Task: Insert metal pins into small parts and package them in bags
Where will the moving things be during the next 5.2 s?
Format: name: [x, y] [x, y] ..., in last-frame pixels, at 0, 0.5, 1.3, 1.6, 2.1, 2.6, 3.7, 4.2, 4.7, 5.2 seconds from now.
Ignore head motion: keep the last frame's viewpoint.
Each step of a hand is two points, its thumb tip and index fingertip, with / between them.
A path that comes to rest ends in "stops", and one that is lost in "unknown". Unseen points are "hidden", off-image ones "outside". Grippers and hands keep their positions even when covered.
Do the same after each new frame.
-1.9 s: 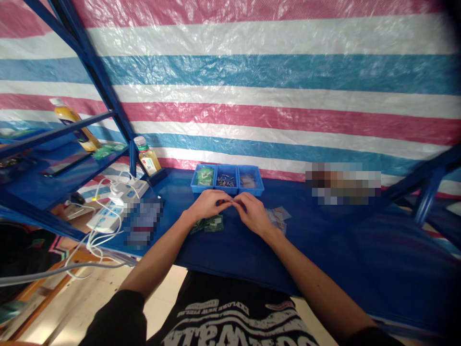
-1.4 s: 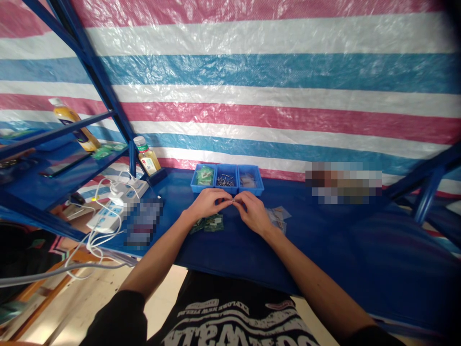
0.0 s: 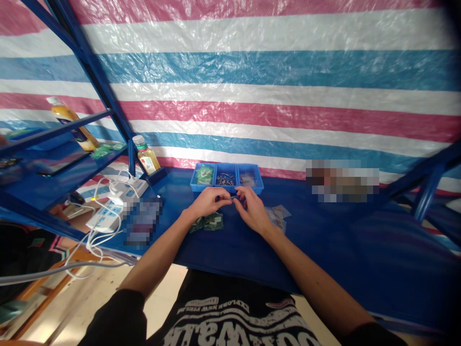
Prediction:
right hand: [237, 200]/[233, 192] [236, 202]/[233, 205] [235, 203]/[232, 204] [236, 202]/[233, 203] [234, 204]/[231, 205] [235, 196]/[234, 202] [237, 198]/[240, 192] [234, 201]/[235, 200] stops

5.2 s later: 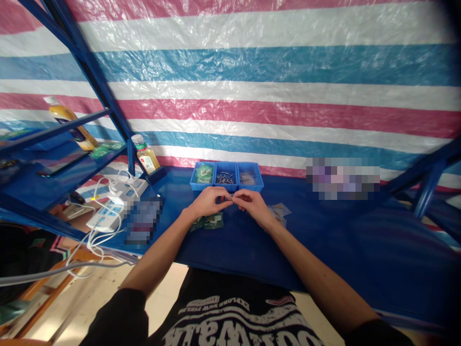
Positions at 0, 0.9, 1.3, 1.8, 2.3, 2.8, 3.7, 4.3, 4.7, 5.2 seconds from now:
small clear plastic bag: [233, 197] [233, 197] [233, 197] [233, 197] [232, 198] [231, 198] [233, 195] [236, 192] [246, 178] [247, 177]
left hand: [234, 203]/[232, 203] [233, 200]/[233, 201] [233, 201]/[233, 202] [233, 201]/[233, 202] [231, 203]/[229, 206] [232, 200]/[230, 203] [231, 197]/[231, 199] [234, 199]/[232, 202] [232, 196]/[231, 201] [223, 198]/[219, 199]
right hand: [233, 199]/[233, 201] [233, 200]/[235, 202] [233, 199]/[236, 201] [233, 199]/[235, 201] [231, 201]/[233, 202] [231, 200]/[233, 201] [234, 196]/[233, 197] [237, 196]/[241, 190] [246, 186]/[247, 181] [232, 198]/[230, 201]

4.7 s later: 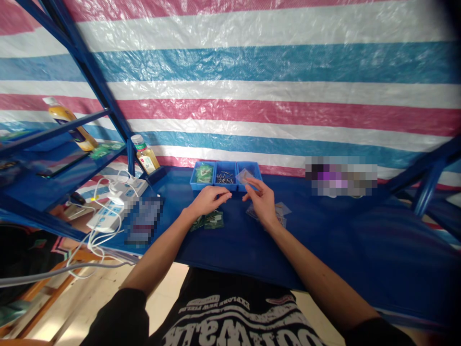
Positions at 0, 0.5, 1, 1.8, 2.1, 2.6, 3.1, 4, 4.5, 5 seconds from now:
small green plastic bag: [214, 220] [214, 220] [213, 221] [230, 196] [232, 194] [232, 197] [231, 195] [231, 187] [230, 192] [229, 196]
left hand: [232, 195]/[231, 200] [223, 197]/[220, 199] [224, 196]/[222, 200] [229, 196]/[225, 198] [231, 200]/[222, 202] [232, 201]/[226, 202] [233, 200]/[222, 203] [224, 185]/[230, 181] [229, 191]/[229, 181] [229, 192]/[226, 192]
right hand: [246, 186]/[246, 180] [232, 198]/[231, 201] [221, 228]/[218, 220] [231, 200]/[231, 197] [234, 197]/[234, 195] [234, 198]/[234, 200] [234, 198]/[241, 204] [240, 192]/[234, 185] [235, 195]/[234, 185] [235, 195]/[239, 189]

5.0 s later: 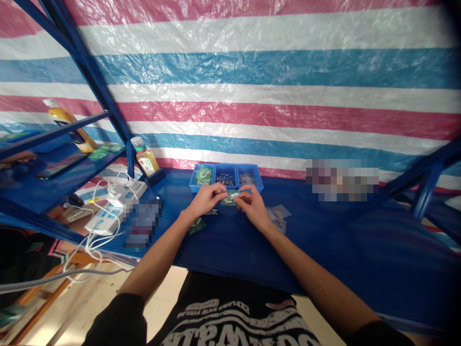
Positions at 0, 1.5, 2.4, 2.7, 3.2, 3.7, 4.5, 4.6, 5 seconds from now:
small green plastic bag: [229, 199] [203, 175] hidden hidden hidden hidden hidden hidden hidden
left hand: [228, 195]/[226, 194] [213, 196]/[213, 197] [210, 204]/[212, 206] [216, 201]/[216, 202] [225, 202]/[227, 203] [229, 200]/[229, 201] [229, 203]/[228, 206] stops
right hand: [235, 198]/[239, 191] [227, 212]/[227, 214] [225, 213]/[227, 215] [226, 212]/[227, 213] [231, 205]/[228, 202] [235, 200]/[231, 202] [235, 202]/[231, 205] [234, 202]/[232, 205] [234, 202]/[233, 198]

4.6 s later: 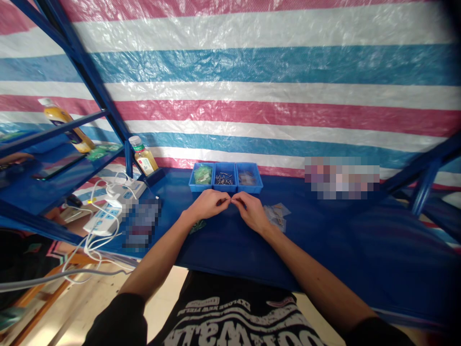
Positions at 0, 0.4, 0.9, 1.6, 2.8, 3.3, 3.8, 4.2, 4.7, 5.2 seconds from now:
small metal pin: [230, 198] [232, 197] [231, 198] [232, 196] [229, 187] hidden hidden hidden hidden hidden
small metal pin: hidden hidden hidden hidden hidden hidden [218, 210] [226, 199] [230, 197] [230, 198]
left hand: [228, 202]/[227, 206] [228, 202]/[226, 207] [228, 202]/[227, 206] [227, 200]/[227, 205] [226, 190]/[226, 192] [217, 186]/[220, 183] [220, 190]/[223, 189] [224, 194]/[227, 195] [228, 199]/[228, 202] [229, 200]/[230, 203]
right hand: [234, 201]/[231, 204] [233, 200]/[232, 197] [235, 199]/[233, 203] [238, 196]/[236, 198] [237, 195]/[238, 203] [225, 211]/[225, 210] [219, 210]/[219, 210] [230, 200]/[228, 203] stops

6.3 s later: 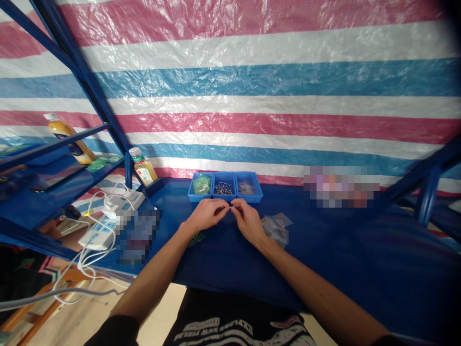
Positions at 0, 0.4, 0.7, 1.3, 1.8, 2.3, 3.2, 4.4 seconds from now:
small metal pin: [230, 207] [230, 207] [230, 207] [231, 206] [232, 204] [218, 193] hidden hidden
left hand: [229, 209]/[230, 211] [229, 209]/[229, 210] [229, 208]/[230, 210] [228, 208]/[229, 210] [227, 205]/[226, 208] [216, 191]/[217, 196] [223, 199]/[223, 193] [221, 200]/[224, 195]
right hand: [234, 208]/[231, 206] [234, 208]/[231, 211] [234, 209]/[231, 210] [235, 208]/[233, 209] [239, 204]/[238, 213] [234, 207]/[233, 209] [219, 233]/[211, 229] [219, 232]/[212, 226]

